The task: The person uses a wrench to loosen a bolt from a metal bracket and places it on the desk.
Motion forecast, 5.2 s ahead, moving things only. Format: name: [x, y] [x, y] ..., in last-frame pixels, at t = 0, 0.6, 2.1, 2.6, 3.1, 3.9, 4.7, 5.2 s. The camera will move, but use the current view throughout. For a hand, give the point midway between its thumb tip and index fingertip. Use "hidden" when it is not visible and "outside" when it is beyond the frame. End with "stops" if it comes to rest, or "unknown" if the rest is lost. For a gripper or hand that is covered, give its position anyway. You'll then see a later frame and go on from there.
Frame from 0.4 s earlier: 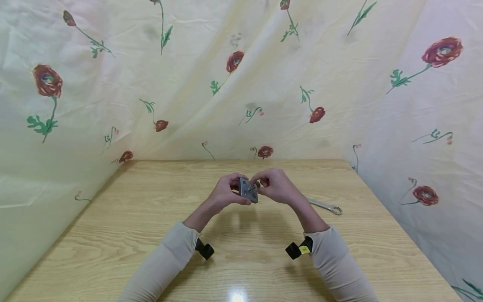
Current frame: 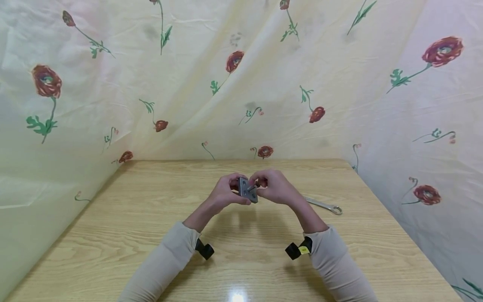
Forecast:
right hand: [261, 188] [265, 184] [264, 187] [259, 178] [265, 185] [261, 187] [262, 186] [265, 184]

